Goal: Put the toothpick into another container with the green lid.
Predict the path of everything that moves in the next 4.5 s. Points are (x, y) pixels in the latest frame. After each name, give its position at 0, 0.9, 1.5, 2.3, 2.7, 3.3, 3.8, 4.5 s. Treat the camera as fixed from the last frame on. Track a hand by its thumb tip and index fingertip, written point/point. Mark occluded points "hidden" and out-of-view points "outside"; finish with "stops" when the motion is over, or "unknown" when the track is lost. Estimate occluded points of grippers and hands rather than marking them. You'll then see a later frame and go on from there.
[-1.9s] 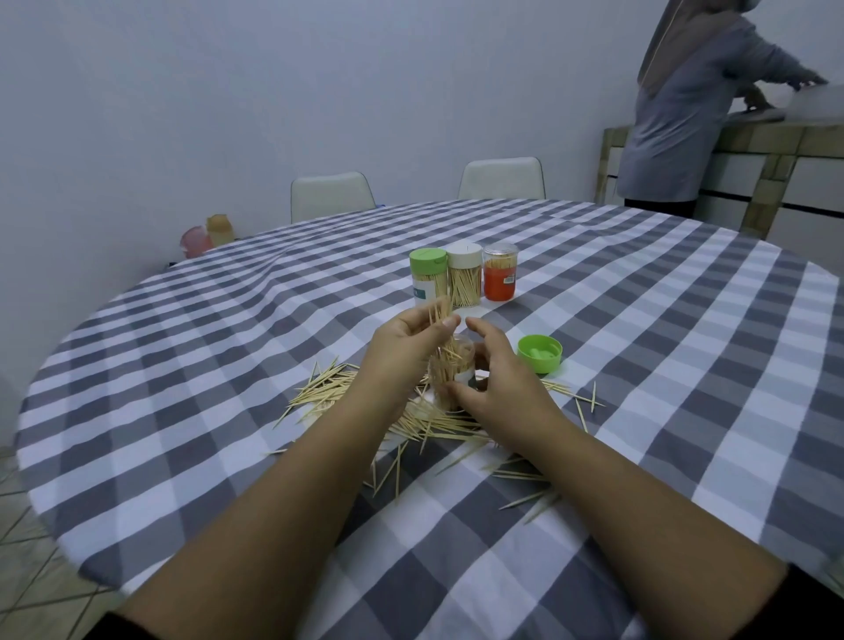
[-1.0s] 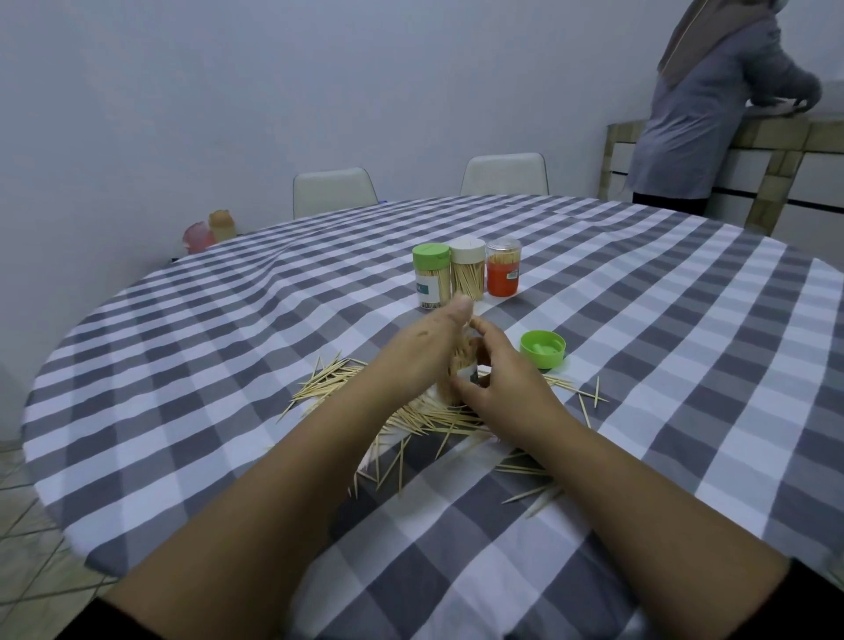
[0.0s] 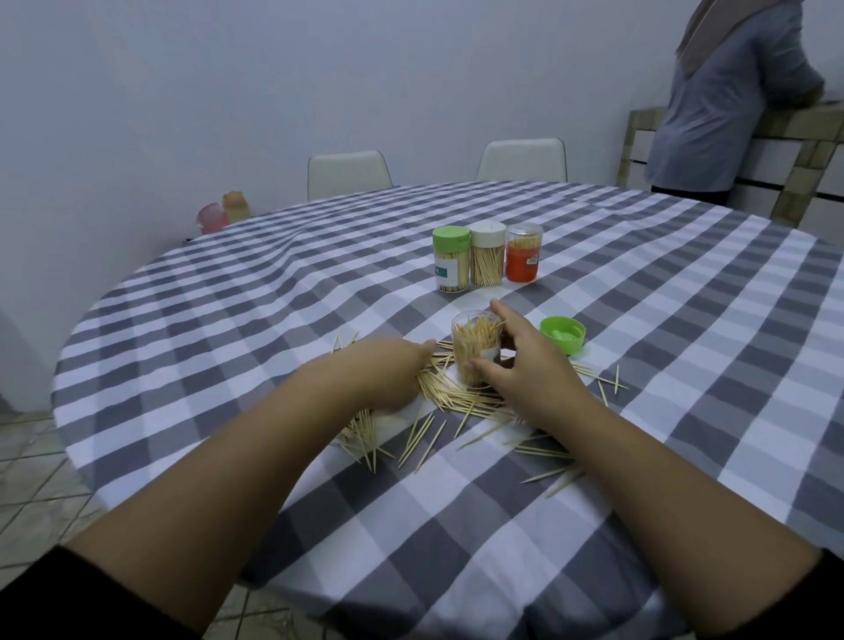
bunch of wooden toothpicks: hidden (423, 336) (419, 254) (476, 303) (488, 319) hidden hidden hidden
left hand: (410, 370)/(439, 329) (402, 350)/(417, 339) (418, 247)/(431, 241) (485, 294)/(491, 297) (483, 307)/(491, 290) (487, 354)/(473, 279) (495, 353)/(439, 269) (394, 323)/(385, 297)
right hand: (464, 359)/(489, 293) (477, 345)/(505, 286) (468, 351)/(495, 290) (468, 351)/(486, 295) (500, 308)/(507, 276) (469, 325)/(492, 255) (488, 308)/(462, 296) (450, 352)/(498, 271)

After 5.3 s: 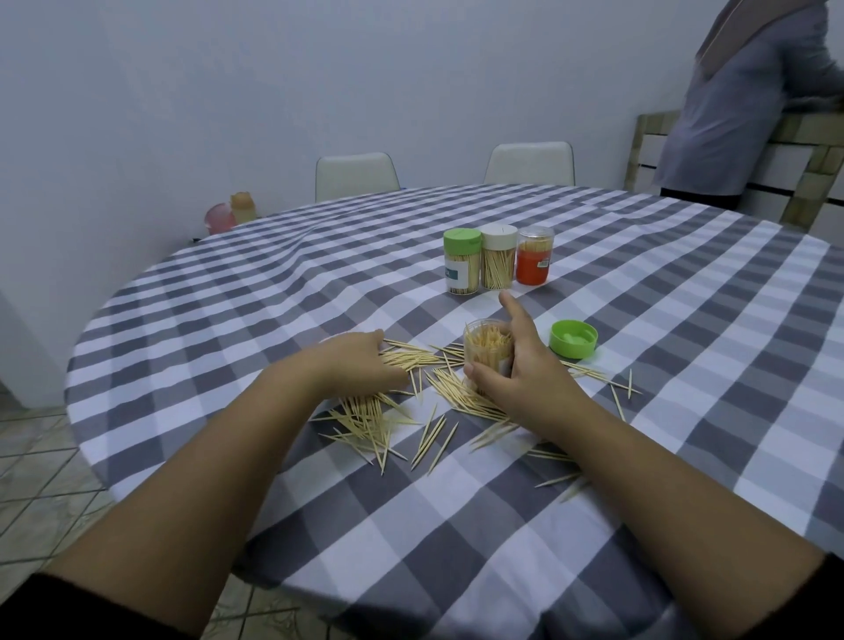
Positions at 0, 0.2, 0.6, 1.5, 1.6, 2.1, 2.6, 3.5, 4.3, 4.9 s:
bunch of wooden toothpicks: (401, 356) (404, 357) (405, 346) (443, 262) (447, 260) (477, 310) (491, 327) hidden hidden hidden
left hand: (403, 373)/(388, 341) (391, 373)/(382, 339) (368, 358)/(375, 351) (445, 259)/(454, 243) (452, 257)/(460, 241) (486, 308)/(497, 298) (479, 300)/(498, 286) (498, 372)/(469, 285) (497, 367)/(464, 283) (462, 353)/(443, 290)
right hand: (462, 363)/(497, 282) (460, 363)/(496, 282) (461, 364)/(497, 283) (459, 363)/(498, 284) (459, 364)/(498, 284) (461, 364)/(499, 284) (474, 331)/(504, 268) (490, 314)/(477, 292) (489, 321)/(469, 308) (472, 349)/(484, 278)

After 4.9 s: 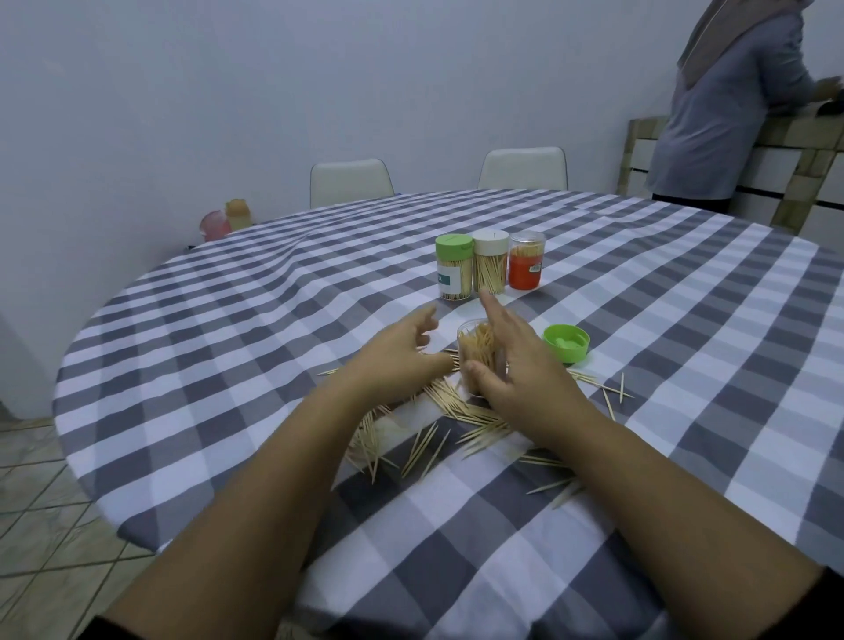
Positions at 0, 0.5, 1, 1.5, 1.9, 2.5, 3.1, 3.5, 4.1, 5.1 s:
clear open toothpick jar: (477, 355) (481, 355) (484, 356) (482, 357) (483, 359) (483, 359) (480, 364) (474, 367) (488, 359) (500, 358)
bunch of wooden toothpicks: (392, 357) (403, 353) (409, 332) (417, 256) (478, 318) (485, 333) hidden hidden hidden hidden
left hand: (454, 359)/(435, 296) (387, 363)/(402, 320) (387, 348)/(400, 320) (421, 258)/(425, 244) (479, 312)/(487, 301) (484, 307)/(488, 296) (503, 383)/(471, 294) (490, 376)/(459, 296) (361, 355)/(374, 356) (438, 402)/(455, 371)
right hand: (464, 355)/(474, 284) (469, 365)/(490, 279) (471, 369)/(496, 278) (469, 369)/(496, 278) (468, 369)/(496, 279) (469, 368)/(496, 279) (483, 319)/(469, 301) (467, 333)/(461, 315) (472, 367)/(487, 286) (483, 363)/(505, 279)

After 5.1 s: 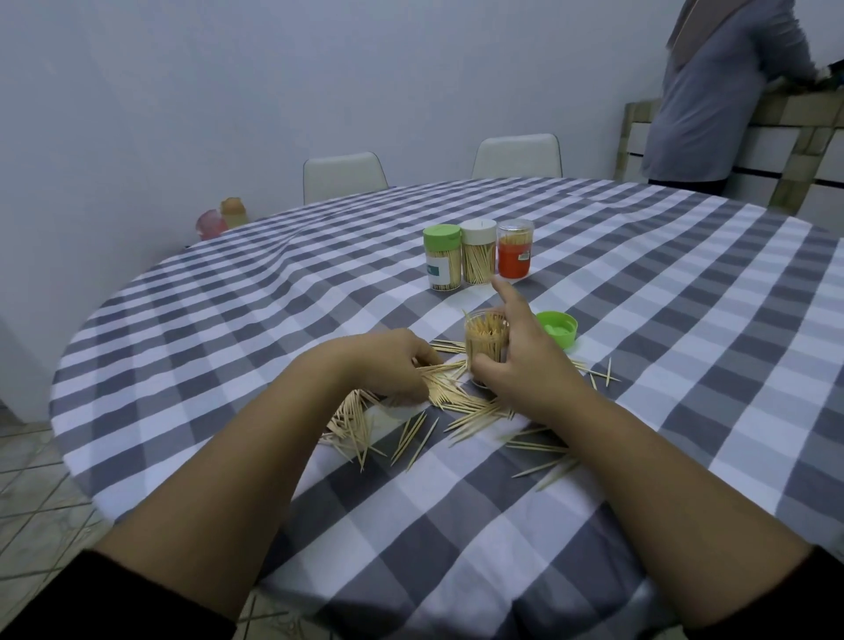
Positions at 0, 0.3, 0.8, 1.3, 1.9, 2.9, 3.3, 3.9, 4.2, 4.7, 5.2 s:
clear open toothpick jar: (487, 346) (490, 345) (507, 337) (496, 342) (493, 348) (488, 352) (484, 356) (474, 360) stops
bunch of wooden toothpicks: (444, 388) (451, 386) (465, 355) (431, 336) (457, 267) (483, 324) hidden hidden hidden hidden hidden
left hand: (427, 391)/(445, 361) (447, 393)/(461, 352) (443, 364)/(445, 353) (415, 339)/(418, 343) (464, 269)/(479, 272) (510, 359)/(508, 301) (503, 379)/(503, 327) (444, 348)/(430, 300) (322, 368)/(320, 371) (339, 421)/(360, 362) (334, 419)/(378, 365)
right hand: (470, 351)/(490, 267) (473, 353)/(492, 267) (489, 342)/(519, 263) (479, 349)/(502, 267) (467, 354)/(497, 265) (485, 301)/(495, 249) (479, 309)/(467, 291) (453, 333)/(453, 297) (456, 362)/(453, 290) stops

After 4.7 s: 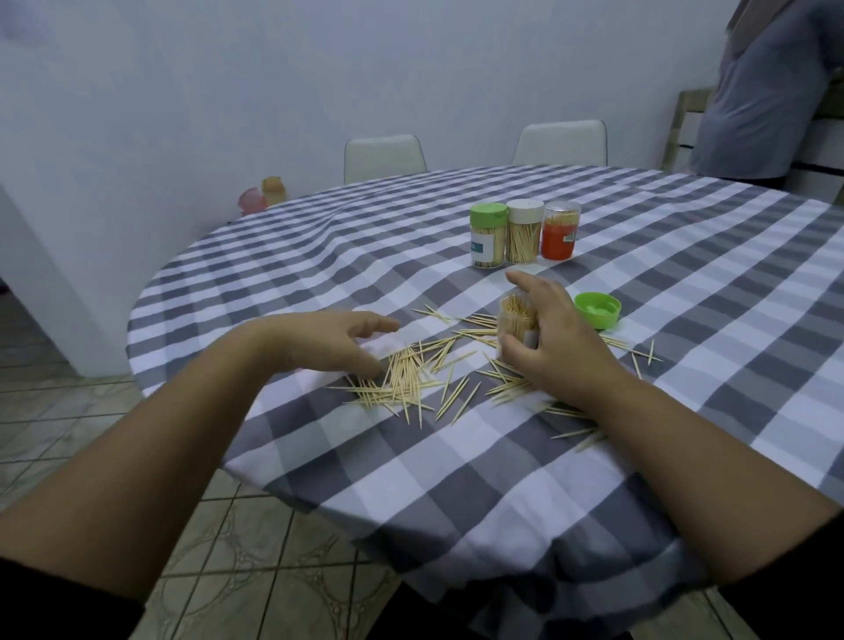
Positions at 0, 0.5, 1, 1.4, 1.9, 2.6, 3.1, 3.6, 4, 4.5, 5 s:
clear open toothpick jar: (517, 326) (517, 324) (517, 325) (521, 324) (528, 320) (527, 317) (528, 319) (532, 317) (525, 319) (536, 325) (530, 327)
bunch of wooden toothpicks: (402, 377) (403, 376) (427, 368) (443, 351) (449, 275) (490, 227) (524, 263) (539, 284) hidden hidden hidden
left hand: (386, 378)/(405, 328) (381, 377)/(423, 330) (405, 369)/(453, 342) (420, 349)/(452, 328) (452, 276)/(463, 271) (492, 233)/(508, 226) (535, 261)/(551, 259) (534, 312)/(562, 282) (551, 337)/(559, 291) (541, 343)/(556, 269) (535, 339)/(549, 312)
right hand: (499, 330)/(503, 264) (500, 330)/(504, 262) (499, 329)/(505, 262) (503, 325)/(512, 261) (508, 316)/(532, 251) (503, 319)/(529, 251) (501, 322)/(565, 231) (519, 321)/(560, 228) (519, 288)/(506, 256) (561, 267)/(554, 231) (525, 286)/(515, 251)

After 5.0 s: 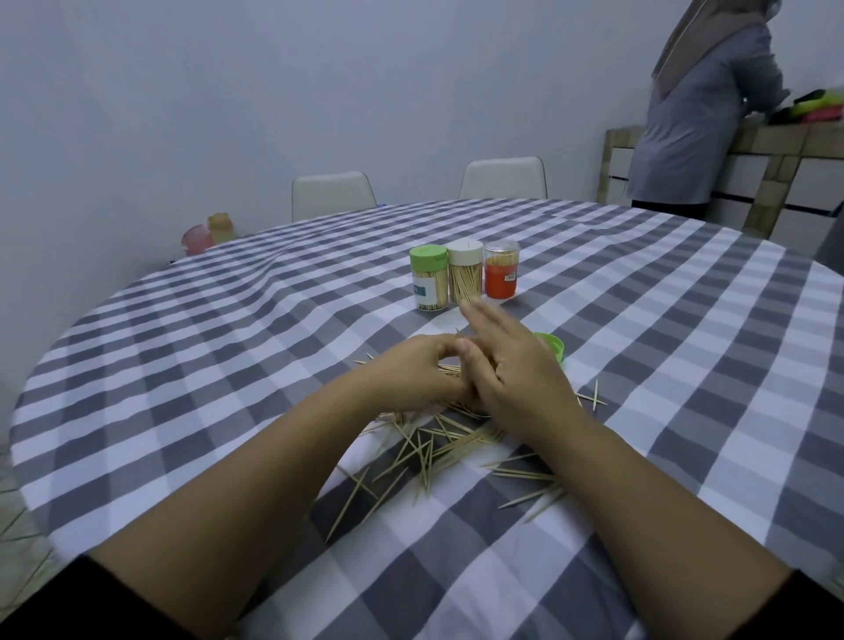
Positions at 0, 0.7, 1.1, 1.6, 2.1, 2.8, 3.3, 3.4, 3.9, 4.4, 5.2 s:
clear open toothpick jar: (472, 379) (481, 382) (507, 343) (474, 350) (463, 353) (465, 360) (454, 366) stops
bunch of wooden toothpicks: hidden (443, 377) (470, 377) (454, 408) (464, 417) (424, 347) (436, 279) (443, 295) (452, 314) (452, 333) (453, 333)
left hand: (478, 391)/(491, 361) (422, 353)/(412, 342) (471, 365)/(472, 365) (462, 397)/(475, 398) (452, 414)/(469, 398) (424, 344)/(430, 344) (436, 279)/(453, 281) (442, 290)/(459, 296) (445, 286)/(463, 294) (428, 303)/(447, 297) (453, 316)/(457, 313)
right hand: (462, 338)/(452, 299) (462, 352)/(448, 313) (483, 326)/(529, 260) (461, 348)/(487, 281) (451, 351)/(480, 286) (455, 350)/(487, 290) (441, 357)/(475, 290) (442, 355)/(477, 290) (444, 357)/(475, 288) (441, 355)/(475, 287) (479, 342)/(473, 300)

